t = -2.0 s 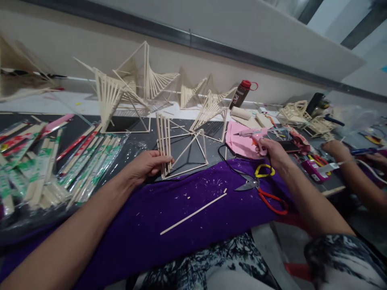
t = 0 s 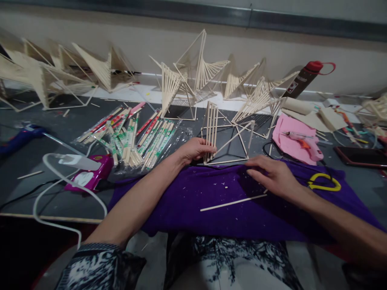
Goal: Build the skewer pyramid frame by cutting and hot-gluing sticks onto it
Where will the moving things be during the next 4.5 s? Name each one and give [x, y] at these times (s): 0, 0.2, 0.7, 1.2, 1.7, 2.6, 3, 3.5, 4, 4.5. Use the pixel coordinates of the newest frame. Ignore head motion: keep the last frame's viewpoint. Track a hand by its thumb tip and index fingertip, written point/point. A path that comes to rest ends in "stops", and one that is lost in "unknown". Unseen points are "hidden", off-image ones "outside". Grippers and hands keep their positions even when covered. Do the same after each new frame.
wooden skewer pyramid frame: [225, 137] [224, 136] [224, 138] [224, 138] [225, 139] [230, 140] [232, 141] [231, 140] [229, 139] [225, 136]
left hand: [218, 151]/[214, 153] [219, 150]/[213, 153] [218, 149]/[213, 153] [217, 150]/[213, 154] [218, 150]/[213, 153] [204, 128]/[204, 123] [218, 115]/[218, 110] [215, 114]/[216, 112] [211, 111]/[211, 109] [212, 121]/[210, 120]
right hand: [250, 172]/[245, 168] [228, 164]/[225, 162] [213, 157]/[216, 161] [213, 157]/[215, 161] [217, 158]/[215, 163] [235, 146]/[231, 149] [237, 148]/[233, 151] [236, 149]/[232, 152] [235, 144]/[232, 147] [239, 130]/[237, 131]

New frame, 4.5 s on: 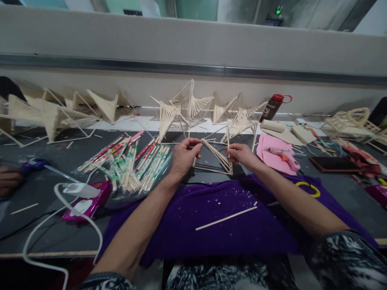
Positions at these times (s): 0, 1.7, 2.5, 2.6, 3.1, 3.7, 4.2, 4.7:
pink hot glue gun: [284, 155] [325, 137] [251, 144] [252, 144] [254, 146] [250, 145] [238, 147] [233, 147]
right hand: [227, 150]/[226, 151] [316, 149]/[313, 147] [258, 166]/[248, 153] [259, 167]/[248, 155] [257, 165]/[249, 155] [256, 152]/[245, 153] [242, 158]/[237, 156] [237, 162]/[233, 158]

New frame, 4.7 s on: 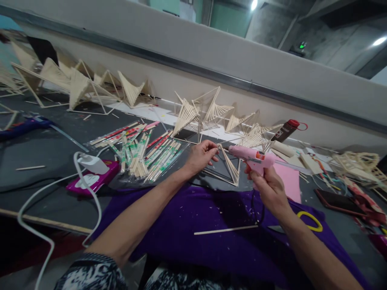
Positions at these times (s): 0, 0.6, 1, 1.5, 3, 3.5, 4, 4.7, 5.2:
pink hot glue gun: [255, 159] [250, 156] [248, 155] [249, 155] [249, 157] [302, 166] [296, 171] [286, 176] [286, 176]
wooden skewer pyramid frame: [224, 164] [224, 165] [224, 165] [224, 164] [224, 165] [230, 160] [232, 160] [228, 164] [227, 163]
right hand: [252, 174]/[248, 170] [249, 171]/[248, 168] [248, 169]/[246, 164] [249, 169]/[247, 166] [250, 172]/[247, 166] [305, 172]/[297, 172] [295, 185]/[291, 176] [240, 157]/[236, 150] [225, 149]/[219, 143]

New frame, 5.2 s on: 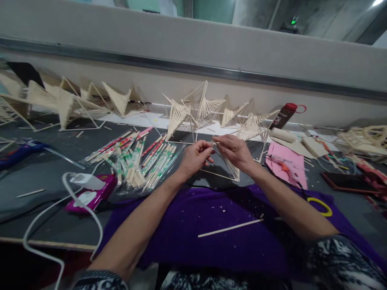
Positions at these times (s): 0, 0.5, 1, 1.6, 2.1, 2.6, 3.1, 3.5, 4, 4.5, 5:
right hand: [218, 146]/[211, 141] [219, 146]/[213, 142] [218, 147]/[212, 143] [218, 147]/[211, 144] [222, 149]/[219, 134] [219, 151]/[217, 147] [220, 151]/[216, 146] [221, 152]/[215, 146] [221, 152]/[215, 145] [221, 151]/[217, 141] [222, 153]/[211, 145]

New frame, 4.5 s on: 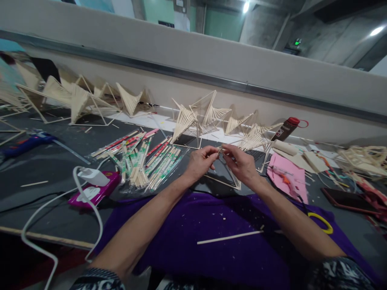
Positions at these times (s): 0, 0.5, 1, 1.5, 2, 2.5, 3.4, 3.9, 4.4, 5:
wooden skewer pyramid frame: [225, 168] [225, 169] [225, 167] [228, 165] [225, 164] [222, 164] [233, 164] [222, 165] [214, 164] [214, 167]
left hand: [219, 155]/[220, 154] [217, 155]/[220, 155] [219, 158]/[217, 156] [210, 170]/[208, 166] [209, 167]/[208, 167] [206, 163]/[205, 163] [198, 165]/[198, 157] [182, 155]/[182, 156] [197, 148]/[196, 152] [209, 158]/[208, 153]
right hand: [227, 157]/[223, 148] [227, 160]/[218, 151] [236, 172]/[236, 173] [253, 173]/[258, 181] [246, 166]/[245, 157] [243, 159]/[240, 155] [254, 178]/[255, 182] [241, 179]/[241, 181] [234, 175]/[234, 177] [232, 180]/[228, 179]

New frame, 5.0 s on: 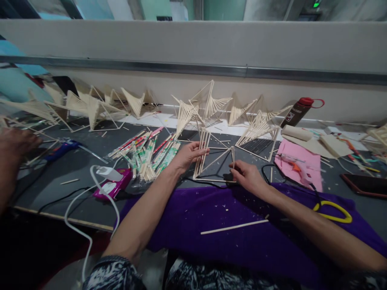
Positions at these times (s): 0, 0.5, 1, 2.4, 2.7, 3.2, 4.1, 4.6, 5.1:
single wooden skewer: [235, 227] [235, 227] [235, 227] [235, 227] [234, 226] [242, 204] [232, 207] [243, 193] [245, 198]
left hand: [207, 151]/[207, 146] [210, 159]/[209, 153] [208, 165]/[209, 158] [209, 163]/[211, 158] [210, 160]/[210, 155] [205, 152]/[206, 147] [200, 235]/[201, 237] [221, 228]/[221, 226] [231, 240]/[232, 233]
right hand: [233, 171]/[229, 170] [232, 172]/[229, 170] [216, 183]/[216, 181] [336, 259]/[330, 260] [255, 228]/[246, 221] [264, 215]/[259, 211] [286, 212]/[286, 214] [266, 170]/[261, 167] [265, 162]/[265, 165]

